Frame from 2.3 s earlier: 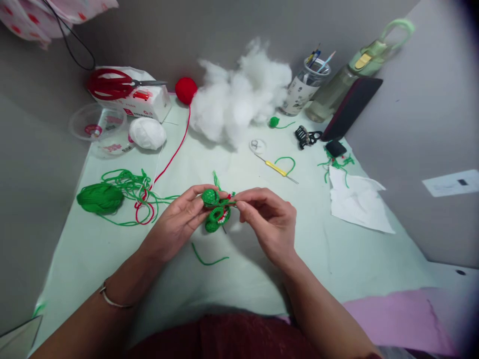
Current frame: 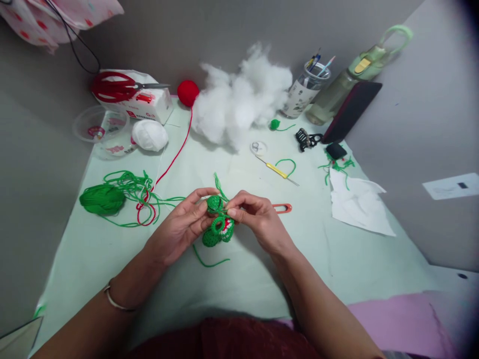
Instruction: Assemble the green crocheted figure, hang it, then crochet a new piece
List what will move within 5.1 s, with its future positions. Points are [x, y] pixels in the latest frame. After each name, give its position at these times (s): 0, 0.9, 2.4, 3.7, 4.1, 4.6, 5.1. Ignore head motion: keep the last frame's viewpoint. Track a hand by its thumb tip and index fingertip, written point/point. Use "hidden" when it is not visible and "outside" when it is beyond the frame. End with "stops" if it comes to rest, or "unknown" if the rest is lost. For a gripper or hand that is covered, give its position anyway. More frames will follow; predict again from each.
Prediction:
green crocheted figure with red and white trim: [219, 223] [217, 226] [222, 222] [217, 236] stops
sewing needle: [225, 210] [225, 211] hidden hidden [239, 201] [237, 203] [234, 204]
left hand: [211, 202]/[218, 194] [212, 203]/[213, 205] [218, 206]/[222, 199] [225, 208]/[230, 214] [222, 211]/[226, 212] [227, 215]/[226, 218] [228, 218]/[225, 226]
right hand: [226, 210]/[228, 213] [231, 211]/[223, 209] [227, 206]/[224, 203] [256, 189]/[255, 188] [243, 195]/[246, 201] [223, 209]/[228, 211] [236, 200]/[237, 204]

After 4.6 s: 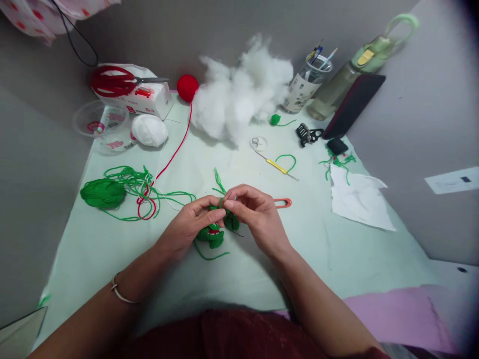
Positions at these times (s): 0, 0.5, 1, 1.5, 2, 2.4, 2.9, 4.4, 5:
green crocheted figure with red and white trim: [216, 226] [215, 229] [217, 221] [215, 219] [214, 216] [213, 215] [214, 217] [226, 227] [218, 215]
sewing needle: [236, 196] [233, 197] [243, 177] [266, 171] [224, 200] [225, 205] [224, 206] hidden [225, 203]
left hand: [227, 209]/[226, 212] [228, 212]/[225, 220] [222, 203]/[225, 198] [221, 200]/[225, 194] [216, 195]/[219, 193] [216, 195]/[217, 192] [222, 209]/[214, 198] [235, 225]/[234, 214] [222, 211]/[221, 195]
right hand: [222, 201]/[228, 204] [235, 192]/[237, 197] [249, 184]/[245, 187] [271, 176]/[266, 178] [232, 204]/[230, 210] [234, 208]/[233, 215] [225, 207]/[225, 215] [271, 170]/[272, 181] [233, 206]/[230, 212]

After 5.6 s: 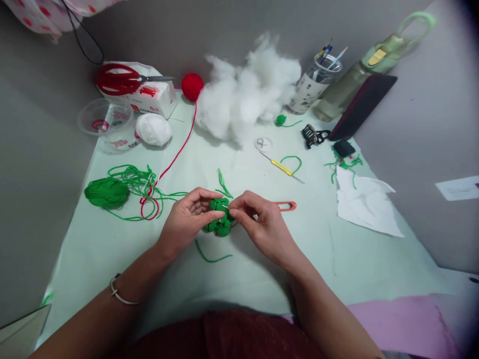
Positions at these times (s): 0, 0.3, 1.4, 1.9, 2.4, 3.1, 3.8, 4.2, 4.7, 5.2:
green crocheted figure with red and white trim: [219, 217] [219, 216] [219, 223] [225, 229] [225, 230] [222, 217] [220, 215] [222, 218] [220, 218] [220, 222]
sewing needle: [226, 208] [225, 212] [230, 204] [236, 194] [241, 184] [231, 205] [233, 201] [228, 210] hidden hidden
left hand: [227, 213]/[221, 198] [227, 214]/[218, 201] [230, 222]/[233, 216] [237, 236]/[244, 224] [236, 227]/[239, 215] [227, 213]/[228, 199] [224, 210]/[226, 196] [226, 215]/[229, 201] [226, 212]/[220, 203] [230, 218]/[225, 213]
right hand: [232, 211]/[231, 216] [225, 212]/[229, 216] [233, 208]/[230, 216] [245, 190]/[244, 199] [250, 192]/[244, 193] [242, 202]/[239, 206] [245, 201]/[238, 205] [233, 205]/[231, 209] [232, 205]/[224, 204] [234, 204]/[231, 211]

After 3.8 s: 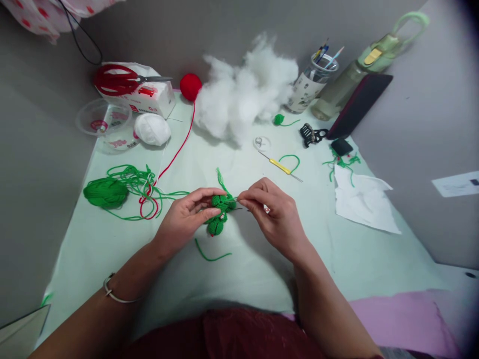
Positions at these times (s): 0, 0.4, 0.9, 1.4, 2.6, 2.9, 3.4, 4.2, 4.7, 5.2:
green crocheted figure with red and white trim: [219, 213] [221, 216] [219, 216] [219, 220] [221, 224] [220, 231] [224, 230] [226, 227] [226, 228] [221, 228]
sewing needle: [232, 199] [227, 208] hidden hidden hidden hidden hidden hidden hidden hidden
orange thread snips: [266, 207] [266, 207] [266, 207] [266, 207] [266, 207] [266, 207] [266, 207] [256, 212] [245, 207] [277, 202]
left hand: [223, 209]/[225, 194] [224, 214]/[228, 199] [225, 210]/[218, 202] [229, 217]/[224, 211] [226, 217]/[230, 213] [227, 224]/[226, 220] [229, 214]/[235, 209] [232, 222]/[238, 199] [231, 221]/[237, 198] [216, 203]/[218, 186]
right hand: [244, 199]/[236, 203] [232, 203]/[230, 207] [231, 204]/[222, 202] [233, 202]/[229, 209] [256, 180]/[256, 193] [250, 184]/[252, 197] [274, 199]/[260, 187] [250, 220]/[251, 226] [247, 212]/[246, 222] [240, 235]/[228, 220]

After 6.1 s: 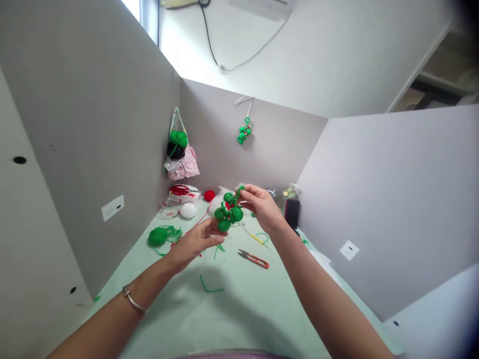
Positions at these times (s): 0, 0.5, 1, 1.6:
green crocheted figure with red and white trim: [228, 211] [207, 213] [238, 205] [215, 214]
left hand: [226, 236]/[229, 221] [212, 222]/[211, 220] [218, 231]/[219, 229] [214, 230]/[212, 224]
right hand: [238, 192]/[237, 194] [212, 190]/[214, 192] [244, 187]/[244, 191] [227, 192]/[229, 197]

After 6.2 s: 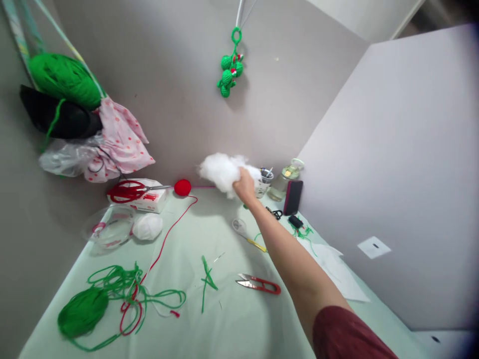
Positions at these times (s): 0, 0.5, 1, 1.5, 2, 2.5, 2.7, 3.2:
green crocheted figure with red and white trim: hidden hidden [208, 271] [190, 254] [175, 247] [179, 247] [171, 244] [178, 245]
white fiber stuffing: [228, 174] [222, 194] stops
right hand: [230, 182]/[233, 176] [200, 217]/[179, 201] [182, 337]/[167, 242] [201, 226]/[182, 232] [177, 277]/[178, 219] [196, 235]/[195, 277] [199, 228]/[182, 235] [179, 274]/[173, 250]

